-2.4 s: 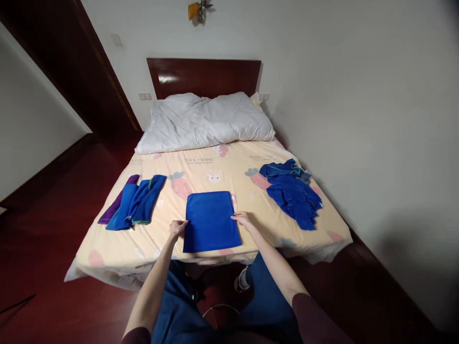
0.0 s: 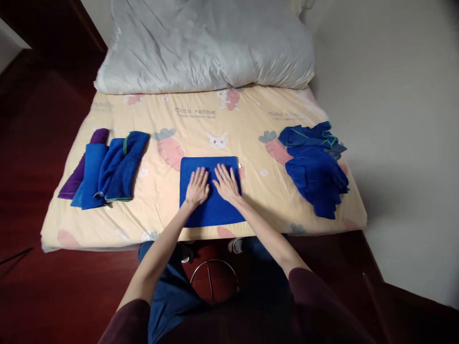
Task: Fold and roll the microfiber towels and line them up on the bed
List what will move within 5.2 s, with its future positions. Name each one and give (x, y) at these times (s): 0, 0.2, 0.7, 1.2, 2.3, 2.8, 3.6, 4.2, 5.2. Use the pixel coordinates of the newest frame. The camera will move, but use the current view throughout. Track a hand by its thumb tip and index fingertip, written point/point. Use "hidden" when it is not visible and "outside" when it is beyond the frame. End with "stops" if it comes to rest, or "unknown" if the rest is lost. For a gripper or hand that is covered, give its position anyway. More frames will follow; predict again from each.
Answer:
blue microfiber towel: (211, 192) (210, 193) (209, 197) (209, 197) (210, 202) (212, 210) (212, 207) (212, 206) (213, 202)
left hand: (205, 180)/(202, 167) (203, 197)/(202, 183) (183, 238)/(179, 221) (170, 252)/(170, 242) (175, 233)/(176, 237) (183, 251)/(183, 239) (178, 246)/(190, 235) (180, 236)/(186, 228) (178, 225)/(179, 224)
right hand: (217, 176)/(218, 163) (223, 188)/(226, 177) (233, 222)/(234, 207) (259, 240)/(255, 235) (242, 224)/(245, 231) (246, 242)/(241, 235) (245, 235)/(236, 226) (244, 234)/(236, 228) (245, 220)/(248, 224)

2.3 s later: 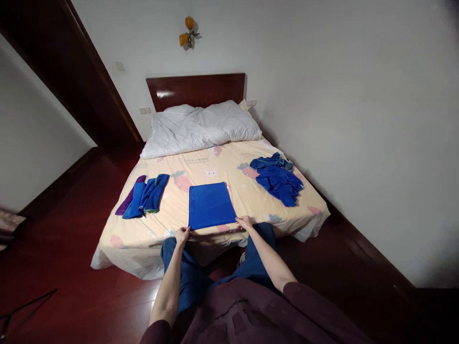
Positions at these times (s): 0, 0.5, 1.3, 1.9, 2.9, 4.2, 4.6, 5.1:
left hand: (189, 226)/(190, 229) (195, 237)/(194, 230) (192, 236)/(199, 229) (193, 227)/(196, 223) (191, 220)/(192, 222) (193, 218)/(191, 222) (193, 228)/(197, 220) (196, 224)/(198, 217)
right hand: (234, 217)/(236, 221) (238, 228)/(235, 224) (238, 225)/(231, 220) (235, 222)/(229, 219) (233, 210)/(237, 216) (231, 210)/(237, 210) (234, 218)/(229, 212) (235, 217)/(230, 211)

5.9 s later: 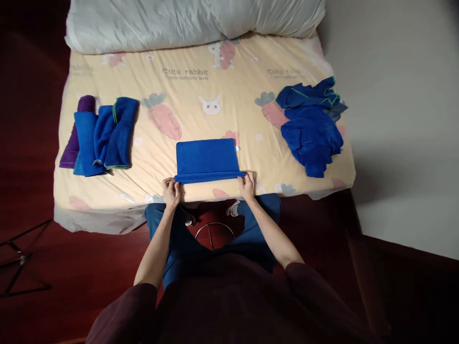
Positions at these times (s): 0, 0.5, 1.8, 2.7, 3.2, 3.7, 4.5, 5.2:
blue microfiber towel: (207, 161) (208, 162) (207, 165) (205, 168) (202, 182) stops
left hand: (176, 182)/(178, 182) (179, 180)/(178, 181) (184, 187)/(178, 179) (177, 185)/(183, 178) (169, 201)/(177, 191) (172, 195)/(172, 190) (172, 191)/(168, 191) (186, 202)/(185, 186)
right hand: (240, 176)/(238, 175) (239, 173)/(239, 175) (240, 178)/(241, 170) (238, 179)/(231, 170) (238, 189)/(229, 182) (235, 181)/(236, 186) (233, 179)/(235, 185) (224, 193)/(218, 179)

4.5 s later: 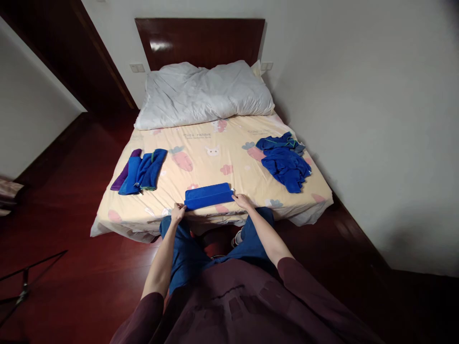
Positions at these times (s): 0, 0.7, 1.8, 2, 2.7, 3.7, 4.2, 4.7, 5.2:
left hand: (185, 205)/(182, 206) (195, 211)/(195, 199) (187, 209)/(190, 203) (188, 205)/(187, 205) (186, 202)/(186, 202) (184, 201)/(182, 201) (203, 205)/(201, 192) (200, 199)/(201, 193) (204, 202)/(203, 196)
right hand: (232, 195)/(234, 201) (224, 204)/(220, 193) (234, 199)/(230, 194) (231, 194)/(233, 195) (230, 192)/(235, 197) (231, 191)/(234, 194) (215, 196)/(214, 189) (227, 202)/(228, 201) (222, 188)/(226, 192)

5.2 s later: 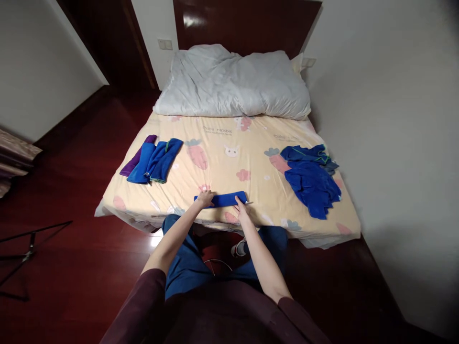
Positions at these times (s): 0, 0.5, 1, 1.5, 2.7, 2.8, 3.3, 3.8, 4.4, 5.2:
blue microfiber towel: (222, 200) (219, 194) (199, 184) (167, 167) (170, 167) (166, 163) stops
left hand: (213, 206)/(214, 198) (213, 206)/(214, 195) (200, 196)/(198, 189) (173, 181)/(163, 176) (174, 182)/(154, 177) (173, 187)/(145, 182) (176, 183)/(180, 179) (196, 211)/(201, 196) (209, 253)/(214, 249) (208, 267)/(212, 268)
right hand: (236, 196)/(239, 200) (225, 186)/(229, 184) (185, 177)/(193, 176) (140, 163)/(149, 159) unknown

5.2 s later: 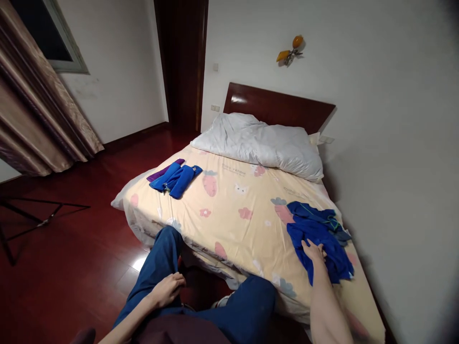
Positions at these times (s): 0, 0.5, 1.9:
blue microfiber towel: (319, 249) (319, 243) (235, 245)
left hand: (181, 287)/(184, 292) (188, 279)/(191, 282) (188, 256)/(186, 258)
right hand: (304, 241)/(307, 240) (319, 236)/(317, 231) (220, 275)/(226, 271)

